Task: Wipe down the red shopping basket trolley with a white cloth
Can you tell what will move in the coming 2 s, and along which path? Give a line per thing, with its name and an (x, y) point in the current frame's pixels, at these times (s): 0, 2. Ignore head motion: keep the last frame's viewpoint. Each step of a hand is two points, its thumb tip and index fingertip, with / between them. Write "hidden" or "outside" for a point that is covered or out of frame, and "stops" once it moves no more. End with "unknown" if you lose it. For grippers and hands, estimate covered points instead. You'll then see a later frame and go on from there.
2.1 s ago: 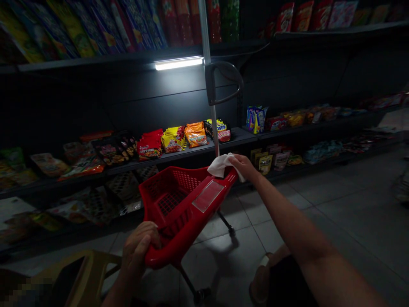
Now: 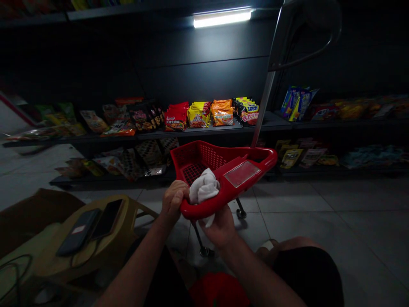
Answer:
red shopping trolley: (214, 171) (207, 188)
white cloth: (204, 188) (247, 180)
left hand: (180, 191)/(187, 204) (177, 225)/(182, 213)
right hand: (211, 192)/(208, 188) (241, 189)/(248, 196)

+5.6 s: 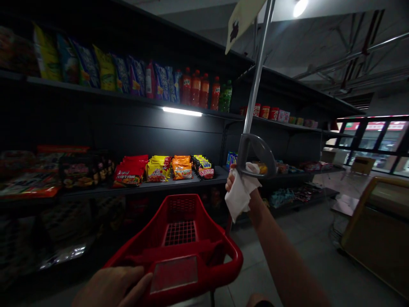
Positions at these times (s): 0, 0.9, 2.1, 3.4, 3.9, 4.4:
red shopping trolley: hidden (188, 245) (186, 247) (186, 239) (192, 231) (189, 227)
white cloth: (241, 192) (229, 235) (222, 272) (218, 263) (191, 271) (198, 257)
right hand: (240, 170)/(229, 171) (227, 234)/(225, 220) (214, 297)/(208, 270) (206, 284)/(217, 260) outside/(179, 280) (191, 288)/(187, 269)

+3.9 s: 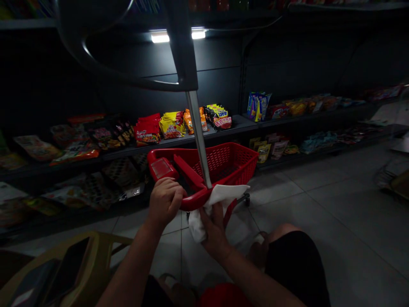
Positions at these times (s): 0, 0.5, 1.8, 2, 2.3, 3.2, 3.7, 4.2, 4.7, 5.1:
red shopping trolley: (206, 173) (203, 170) (203, 171) (203, 170) (202, 173) (199, 181) (198, 181) stops
white cloth: (212, 205) (218, 195) (211, 181) (194, 186) (218, 182) (224, 185) (239, 183) (239, 174) (215, 193) (249, 169)
left hand: (179, 190)/(183, 200) (178, 182)/(181, 193) (173, 183)/(170, 193) (172, 183)/(170, 193) (173, 179)/(172, 189) (166, 183)/(164, 188) (165, 185)/(163, 194) (168, 185)/(163, 193) (168, 185)/(163, 192) (168, 184)/(164, 190)
right hand: (202, 230)/(201, 210) (214, 215)/(208, 203) (208, 184)/(205, 176) (197, 191)/(193, 178) (217, 182)/(215, 176) (222, 187)/(219, 178) (241, 182)/(237, 177) (238, 182)/(238, 170) (221, 200)/(216, 193) (249, 177)/(250, 169)

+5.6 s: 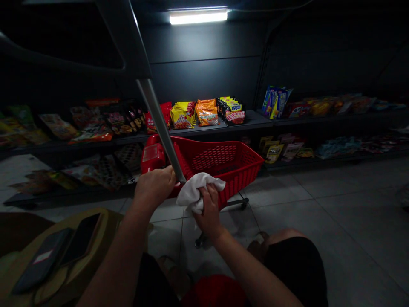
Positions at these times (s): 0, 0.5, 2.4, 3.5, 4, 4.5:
red shopping trolley: (206, 166) (205, 170) (218, 173) stops
white cloth: (197, 188) (213, 188) (225, 209) (249, 192) (230, 201) hidden
left hand: (177, 170)/(172, 176) (177, 171)/(173, 178) (191, 167)/(184, 176) stops
right hand: (195, 207)/(198, 188) (208, 205)/(209, 190) (213, 224)/(205, 210) (239, 193)/(238, 187) (217, 206)/(218, 200) unknown

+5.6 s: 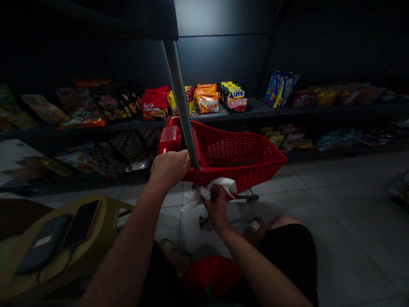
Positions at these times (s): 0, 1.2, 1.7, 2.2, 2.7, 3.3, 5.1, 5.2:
red shopping trolley: (220, 162) (220, 164) (222, 163) (216, 166) (194, 170) (182, 168) (188, 165) (187, 165)
white cloth: (208, 192) (217, 208) (234, 174) (216, 177) (251, 172) (209, 190) (201, 204) (210, 201)
left hand: (191, 153)/(185, 161) (183, 154)/(182, 156) (218, 177)/(224, 169) (207, 178)/(202, 180) (183, 179)/(177, 182) (179, 182)/(173, 186) (187, 179)/(180, 184) (187, 179)/(180, 184)
right hand: (203, 198)/(209, 190) (222, 197)/(223, 194) (220, 189)/(220, 181) (220, 184)/(215, 176) (256, 175)/(252, 171) (207, 197)/(203, 192) (207, 199)/(208, 194) (213, 197)/(214, 194)

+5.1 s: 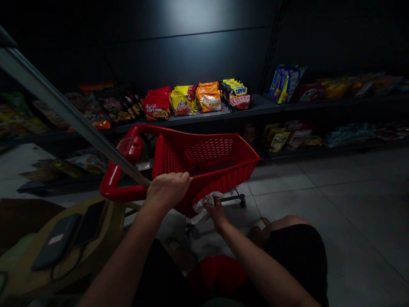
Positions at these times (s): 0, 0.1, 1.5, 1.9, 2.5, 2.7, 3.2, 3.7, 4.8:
red shopping trolley: (190, 165) (190, 166) (187, 166) (188, 166) (187, 168) (188, 169) (188, 166) (187, 173) (187, 167)
white cloth: (204, 204) (214, 201) hidden hidden (194, 221) (204, 218) (200, 195) (238, 170) (221, 188)
left hand: (189, 180)/(183, 184) (189, 180)/(183, 185) (190, 179)/(183, 184) (190, 178)/(184, 182) (188, 180)/(182, 185) (188, 181)/(182, 185) (193, 183)/(183, 185) (191, 188)/(180, 189) (191, 177)/(185, 182)

